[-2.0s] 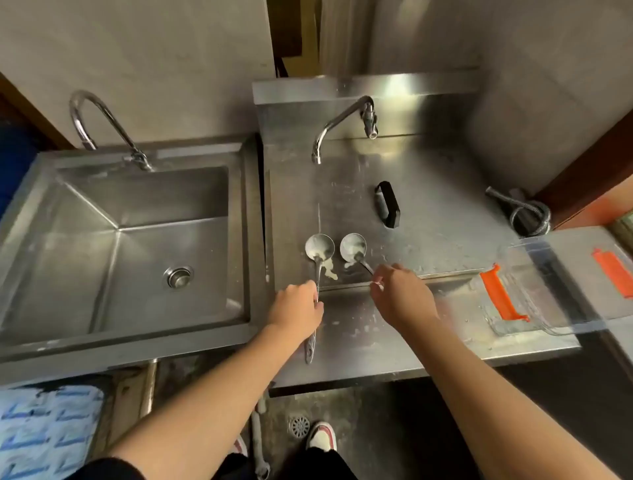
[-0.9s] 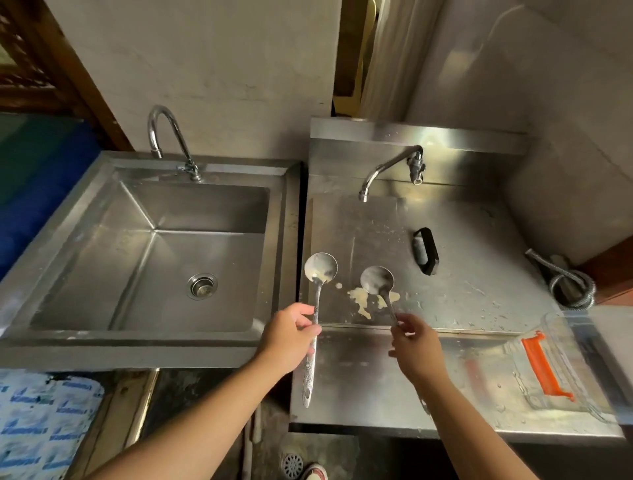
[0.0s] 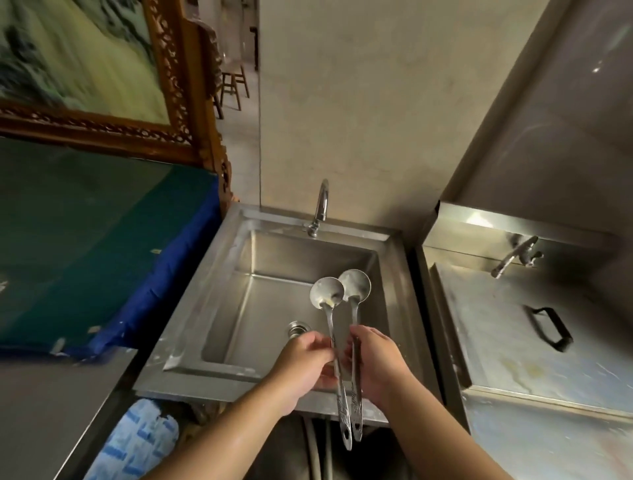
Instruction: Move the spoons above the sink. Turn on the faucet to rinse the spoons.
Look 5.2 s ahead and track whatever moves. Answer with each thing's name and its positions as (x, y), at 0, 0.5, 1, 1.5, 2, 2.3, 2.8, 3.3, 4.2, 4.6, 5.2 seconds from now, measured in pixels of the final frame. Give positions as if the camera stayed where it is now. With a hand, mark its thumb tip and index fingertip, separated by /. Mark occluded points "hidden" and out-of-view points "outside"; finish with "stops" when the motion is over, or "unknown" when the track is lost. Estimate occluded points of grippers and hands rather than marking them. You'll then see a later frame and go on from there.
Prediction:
steel ladle spoon: (333, 341) (325, 295) (328, 269) (334, 266) (327, 263) (326, 264) (326, 259) (327, 261) (327, 266) stops
steel ladle spoon: (355, 336) (332, 290) (337, 275) (343, 266) (339, 262) (340, 260) (341, 256) (342, 258) (340, 263) stops
left hand: (333, 355)/(336, 354) (323, 306)/(327, 304) (332, 280)/(336, 278) (306, 270)/(308, 271) (308, 231)/(311, 219) (308, 234)/(311, 220) (307, 229)/(311, 221) (308, 227)/(310, 221) (308, 246)/(317, 237) (324, 251)/(322, 239) (320, 240)/(321, 239)
right hand: (349, 338)/(351, 338) (329, 290)/(327, 291) (331, 264)/(330, 275) (337, 261)/(335, 264) (328, 259)/(334, 258) (327, 261)/(335, 256) (327, 256)/(335, 251) (328, 258)/(336, 253) (324, 262)/(333, 258) (322, 260)/(327, 263) (324, 258)/(328, 262)

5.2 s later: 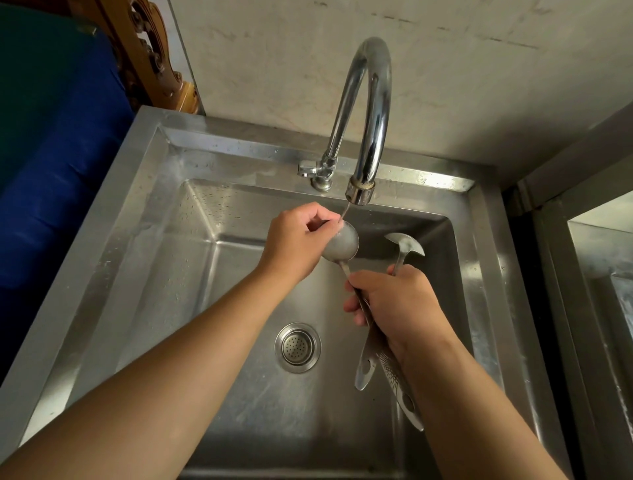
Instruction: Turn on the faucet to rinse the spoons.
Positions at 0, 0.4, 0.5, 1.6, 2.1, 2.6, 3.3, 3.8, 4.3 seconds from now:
steel ladle spoon: (362, 302) (359, 300) (358, 300) (351, 301) (362, 286) (360, 296) (362, 301) (360, 310) (364, 302)
steel ladle spoon: (388, 296) (386, 295) (384, 295) (379, 295) (391, 290) (389, 296) (393, 301) (391, 312) (390, 312)
left hand: (341, 220)/(343, 226) (326, 253)/(334, 215) (335, 258)/(336, 220) (340, 254)/(336, 219) (329, 203)/(341, 191) (359, 242)/(345, 207) (325, 247)/(334, 199) (358, 234)/(343, 225) (315, 213)/(328, 200)
right hand: (353, 282)/(359, 279) (352, 281)/(356, 281) (350, 281)/(358, 278) (346, 283)/(358, 276) (352, 267)/(350, 273) (350, 276)/(350, 280) (352, 282)/(361, 287) (350, 292)/(357, 297) (347, 282)/(341, 292)

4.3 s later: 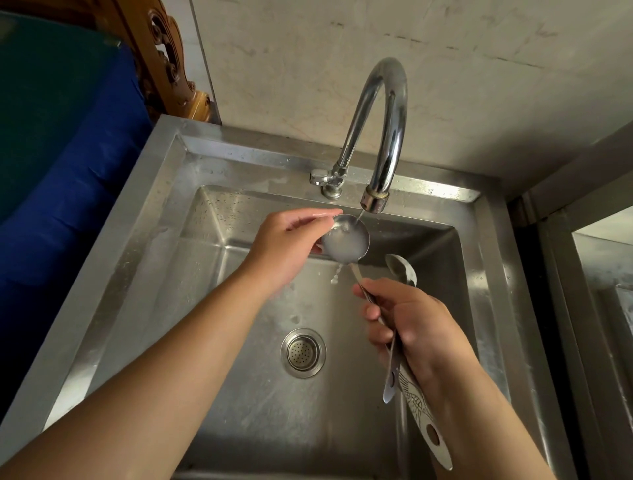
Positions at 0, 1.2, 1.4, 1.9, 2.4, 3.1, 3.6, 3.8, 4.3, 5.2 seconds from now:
steel ladle spoon: (375, 307) (367, 317) (363, 319) (374, 313) (367, 299) (368, 293) (361, 296) (363, 298) (360, 293) (358, 289)
steel ladle spoon: (401, 317) (395, 322) (392, 323) (397, 316) (393, 314) (400, 290) (392, 297) stops
left hand: (328, 220)/(341, 208) (355, 271)/(345, 233) (366, 249)/(344, 238) (335, 240)/(344, 220) (339, 240)/(339, 219) (338, 239)/(359, 222) (364, 232)/(357, 221) (343, 204)/(361, 225) (370, 256)/(352, 216) (324, 205)/(350, 213)
right hand: (359, 287)/(353, 296) (351, 300)/(346, 303) (349, 300)/(353, 300) (356, 292)/(355, 298) (358, 280)/(382, 286) (358, 270)/(374, 272) (351, 277)/(369, 276) (352, 282)/(380, 284) (351, 283)/(376, 280) (351, 291)/(384, 291)

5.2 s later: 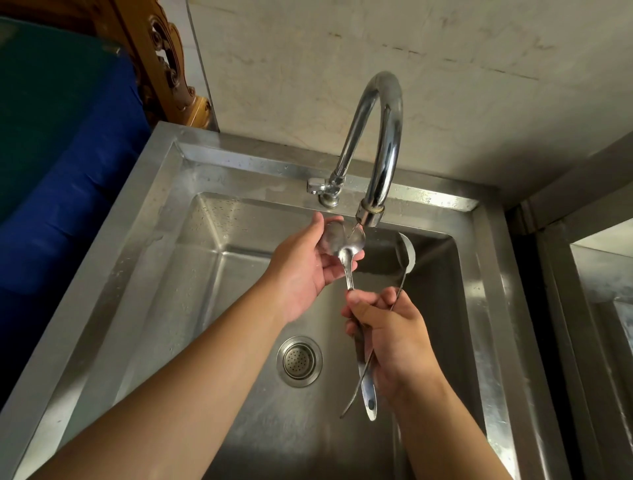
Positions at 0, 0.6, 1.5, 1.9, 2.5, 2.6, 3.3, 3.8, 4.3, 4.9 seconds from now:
steel ladle spoon: (353, 301) (361, 301) (334, 297) (336, 296) (339, 327) (337, 329) (338, 357) (347, 354) (336, 356) (357, 362)
steel ladle spoon: (389, 312) (392, 317) (370, 303) (353, 300) (354, 297) (353, 297) (345, 303) (355, 299) (348, 301) (358, 306)
left hand: (320, 215)/(346, 223) (385, 262)/(364, 227) (341, 248)/(326, 238) (341, 281)/(329, 253) (341, 251)/(325, 229) (357, 262)/(345, 230) (352, 226)/(346, 233) (336, 223)/(346, 226) (372, 254)/(342, 226) (343, 210)/(350, 228)
right hand: (346, 303)/(380, 303) (353, 311)/(386, 305) (337, 293)/(355, 307) (350, 275)/(335, 296) (345, 264)/(345, 299) (343, 263)/(334, 299) (342, 296)/(346, 331) (356, 293)/(349, 326) (347, 297)/(345, 333) (356, 299)/(347, 334)

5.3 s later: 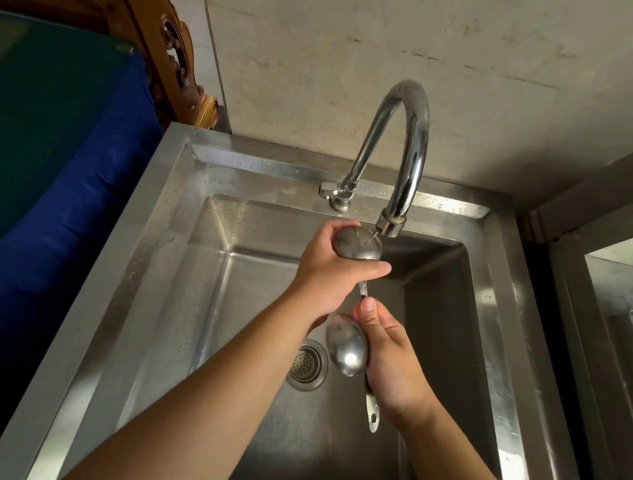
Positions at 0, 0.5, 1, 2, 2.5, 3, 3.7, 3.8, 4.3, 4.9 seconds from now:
steel ladle spoon: (357, 361) (356, 377) (374, 370) (371, 365) (378, 355) (365, 356) (374, 353) (373, 357) (387, 357) (365, 366)
steel ladle spoon: (364, 305) (362, 315) (357, 310) (384, 330) (387, 325) (375, 321) (382, 321) (381, 323) (388, 321) (375, 324)
left hand: (391, 270)/(364, 226) (373, 230)/(368, 242) (338, 195)/(364, 233) (381, 272)/(364, 252) (349, 242)/(363, 239) (373, 248)/(355, 245) (363, 269)/(364, 232) (372, 265)/(365, 239) (351, 240)/(369, 219) (374, 265)/(374, 236)
right hand: (364, 294)/(349, 328) (357, 309)/(357, 345) (353, 312)/(360, 338) (375, 325)/(372, 345) (376, 315)/(369, 339) (367, 315)/(359, 337) (371, 312)/(363, 331) (370, 315)/(364, 336) (377, 308)/(374, 325) (366, 313)/(360, 337)

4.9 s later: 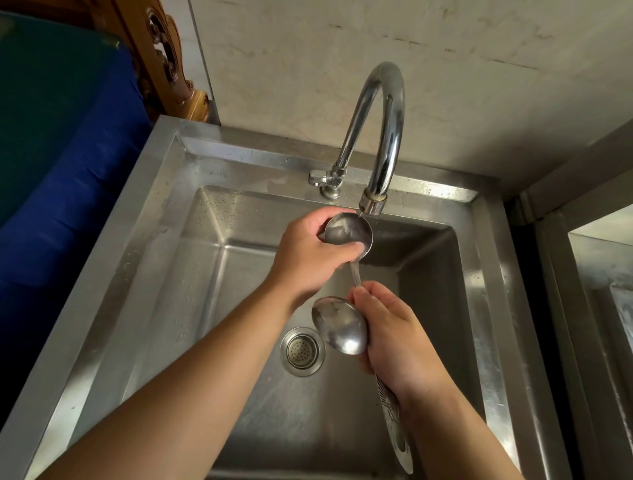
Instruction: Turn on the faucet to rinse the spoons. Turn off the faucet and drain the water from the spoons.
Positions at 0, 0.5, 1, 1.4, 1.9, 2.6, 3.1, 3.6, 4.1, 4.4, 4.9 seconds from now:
steel ladle spoon: (353, 340) (360, 335) (350, 333) (353, 339) (372, 328) (372, 354) (375, 358) (346, 409) (232, 349) hidden hidden
steel ladle spoon: (362, 301) (364, 295) (360, 286) (364, 293) (370, 299) (384, 304) (386, 312) (394, 348) outside hidden hidden
left hand: (362, 247)/(361, 218) (345, 249)/(360, 200) (369, 248)/(359, 188) (338, 219)/(353, 199) (346, 222)/(359, 227) (314, 215)/(322, 173) (335, 321)/(354, 298) (346, 440)/(360, 444) (205, 393)/outside unknown
right hand: (354, 291)/(347, 313) (356, 285)/(348, 302) (355, 278)/(345, 298) (357, 286)/(346, 308) (358, 291)/(349, 316) (376, 298)/(364, 319) (379, 302)/(371, 331) (380, 339)/(360, 338) outside unknown

